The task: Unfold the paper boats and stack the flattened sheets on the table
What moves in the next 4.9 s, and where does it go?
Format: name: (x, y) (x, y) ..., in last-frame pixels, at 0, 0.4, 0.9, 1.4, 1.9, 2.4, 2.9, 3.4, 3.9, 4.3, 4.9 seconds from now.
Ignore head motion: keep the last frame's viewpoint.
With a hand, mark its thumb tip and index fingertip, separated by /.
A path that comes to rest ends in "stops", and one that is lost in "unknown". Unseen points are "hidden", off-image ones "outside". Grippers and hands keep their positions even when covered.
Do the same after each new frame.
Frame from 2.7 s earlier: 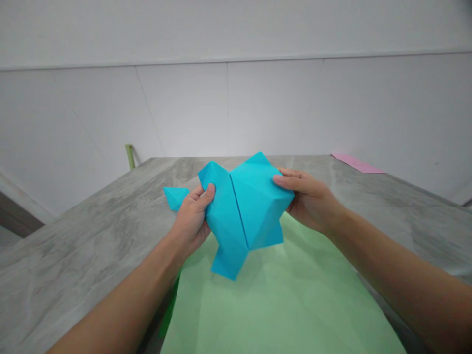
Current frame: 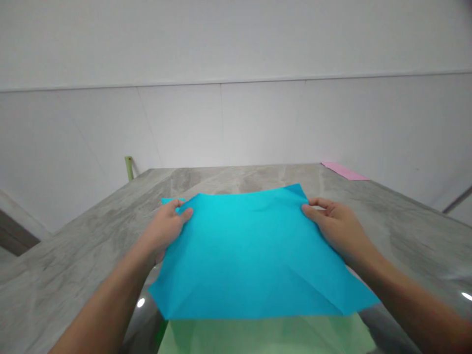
creased blue paper sheet: (254, 256) (262, 287) (240, 284) (242, 272) (238, 287) stops
green paper boat: hidden hidden hidden hidden hidden hidden (262, 250) (236, 265) (240, 269) (237, 276) (245, 276)
blue paper boat: (168, 202) (168, 202) (168, 202) (168, 202) (168, 202) (176, 188) (255, 257) (219, 269) (223, 277) (222, 283) (227, 282)
left hand: (198, 211)/(194, 208) (225, 340)/(263, 305) (223, 258)/(227, 235) (243, 231)/(237, 225) (180, 215)/(196, 197) (184, 189)/(184, 180) (252, 229)/(260, 228) (245, 231)/(249, 235) (241, 234)/(248, 236) (243, 239)/(248, 233) (245, 259)/(257, 233)
right hand: (300, 207)/(299, 210) (305, 237)/(299, 225) (259, 337)/(233, 269) outside/(222, 287) (244, 321)/(224, 277) (246, 271)/(238, 244) (266, 234)/(259, 220) (252, 258)/(248, 256) (251, 269)/(249, 268) (247, 277)/(239, 273) (256, 266)/(250, 267)

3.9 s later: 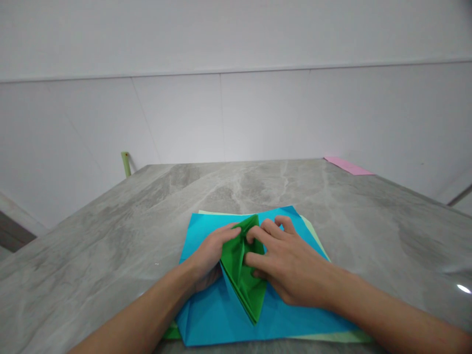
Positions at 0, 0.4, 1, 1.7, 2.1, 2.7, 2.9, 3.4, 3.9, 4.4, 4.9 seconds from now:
green paper boat: (244, 268) (241, 276) (251, 277) (249, 272) (249, 248) (251, 236) (262, 248) (276, 263) (268, 261) (274, 248) (270, 248)
blue paper boat: (227, 279) (226, 286) (233, 287) hidden hidden hidden (243, 211) (261, 224) (253, 221) (255, 223) (249, 232)
left hand: (245, 231)/(253, 233) (248, 237)/(252, 230) (252, 259)/(263, 230) (252, 257)/(263, 239) (250, 232)/(246, 215) (234, 221)/(241, 208) (246, 231)/(243, 208) (263, 252)/(252, 216) (253, 237)/(243, 211) (268, 250)/(252, 214) (261, 239)/(257, 210)
right hand: (256, 269)/(254, 268) (253, 278)/(244, 273) (262, 266)/(256, 267) (269, 262)/(265, 277) (269, 248)/(254, 249) (283, 228)/(272, 234) (267, 221)/(266, 217) (277, 220)/(286, 237) (272, 228)/(280, 246) (289, 215)/(296, 232) (259, 236)/(270, 221)

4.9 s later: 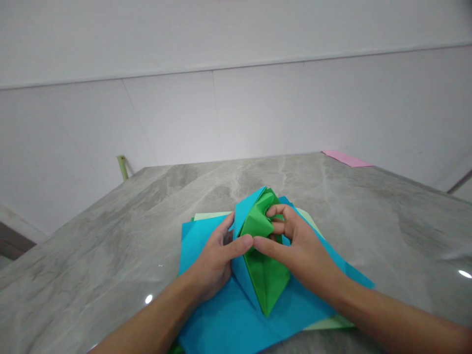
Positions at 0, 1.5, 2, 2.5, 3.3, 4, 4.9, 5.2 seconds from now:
green paper boat: (267, 246) (269, 242) (249, 224) (247, 226) (245, 243) (254, 237) (264, 261) (269, 261)
blue paper boat: (243, 231) (157, 215) stops
left hand: (256, 237)/(253, 208) (233, 217)/(262, 229) (230, 213)/(230, 208) (214, 201)/(213, 203) (219, 208)/(216, 212) unknown
right hand: (254, 234)/(267, 218) (276, 212)/(275, 197) (285, 198)/(294, 189) (285, 195)/(299, 186) (278, 204)/(284, 189) (281, 207)/(300, 161) (299, 225)/(297, 227) (302, 224)/(298, 227)

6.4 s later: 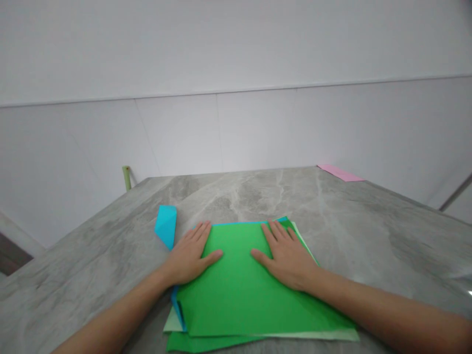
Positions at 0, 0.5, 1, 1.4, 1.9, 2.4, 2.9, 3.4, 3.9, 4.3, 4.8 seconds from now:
green paper boat: hidden hidden hidden (173, 206) (230, 232) (230, 251) (232, 273) (225, 275) (227, 244) (252, 266) (243, 250)
blue paper boat: (166, 225) (166, 225) (166, 225) (163, 220) (195, 225) (213, 278) (211, 294) (195, 297) (217, 251) (227, 229) (221, 228)
left hand: (225, 252)/(213, 225) (204, 341)/(218, 273) (180, 251)/(178, 232) (174, 215)/(169, 206) (224, 229)/(239, 236) (224, 238)/(225, 250) (233, 245)/(240, 245) (236, 251)/(238, 249) (216, 231)/(228, 229) (242, 252)/(239, 220) (239, 254)/(220, 208)
right hand: (251, 252)/(261, 227) (267, 246)/(276, 222) (270, 245)/(272, 218) (284, 229)/(277, 220) (247, 238)/(251, 240) (239, 256)/(238, 251) (245, 254)/(241, 264) (243, 258)/(243, 270) (249, 239)/(253, 246) (250, 220)/(252, 225) (257, 218)/(266, 233)

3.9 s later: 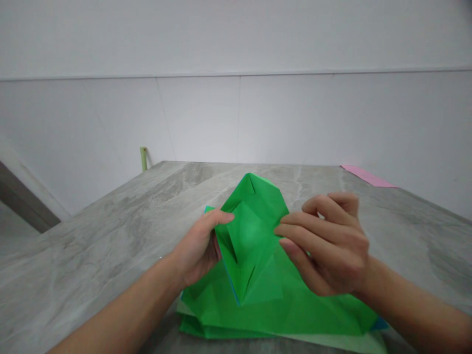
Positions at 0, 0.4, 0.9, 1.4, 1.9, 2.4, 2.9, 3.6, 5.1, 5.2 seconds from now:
green paper boat: (252, 234) (278, 261) (272, 242) (273, 246) (279, 252) (285, 249) (285, 252) (285, 215) (269, 263) (270, 270)
blue paper boat: (249, 243) (258, 218) (255, 216) (247, 216) (245, 246) (257, 253) (249, 248) (188, 226) (192, 205) (192, 205)
left hand: (239, 219)/(250, 219) (267, 246)/(261, 211) (262, 247)/(243, 196) (265, 241)/(243, 196) (261, 231)/(264, 221) (264, 231)/(263, 221) (252, 223)/(255, 222) (192, 202)/(185, 198) (208, 221)/(204, 213) (213, 227)/(209, 206)
right hand: (282, 233)/(283, 241) (276, 212)/(277, 218) (290, 211)/(300, 228) (263, 220)/(277, 202) (272, 214)/(287, 195) (268, 218)/(279, 191) (265, 215)/(274, 190) (290, 190)/(285, 189) (314, 221)/(318, 235) (311, 230)/(316, 243)

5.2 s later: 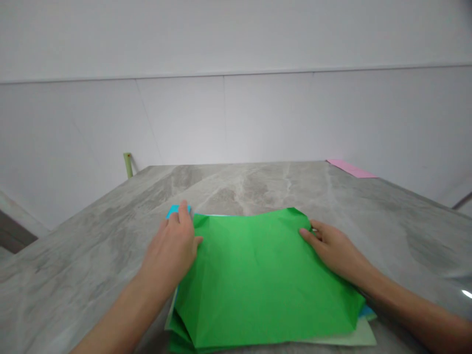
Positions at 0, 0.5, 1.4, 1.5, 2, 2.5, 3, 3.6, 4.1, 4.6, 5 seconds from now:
green paper boat: (260, 275) (259, 276) (259, 302) stops
blue paper boat: (176, 211) (176, 211) (218, 230) (226, 249) (243, 267) (231, 264) (233, 232) (232, 239) (255, 252) (251, 235) (248, 231)
left hand: (201, 234)/(197, 212) (249, 347)/(264, 263) (219, 215)/(221, 202) (234, 227)/(244, 226) (237, 254)/(249, 236) (232, 260)/(243, 217) (220, 238)/(219, 197) (225, 250)/(223, 206) (241, 255)/(236, 209) (248, 251)/(228, 198) (247, 257)/(226, 197)
right hand: (299, 228)/(305, 240) (303, 311)/(258, 251) (266, 245)/(256, 238) (250, 245)/(244, 234) (249, 262)/(247, 253) (253, 270)/(249, 276) (251, 242)/(245, 243) (256, 231)/(248, 245) (253, 215)/(263, 219) (272, 211)/(288, 223) (271, 203)/(286, 217)

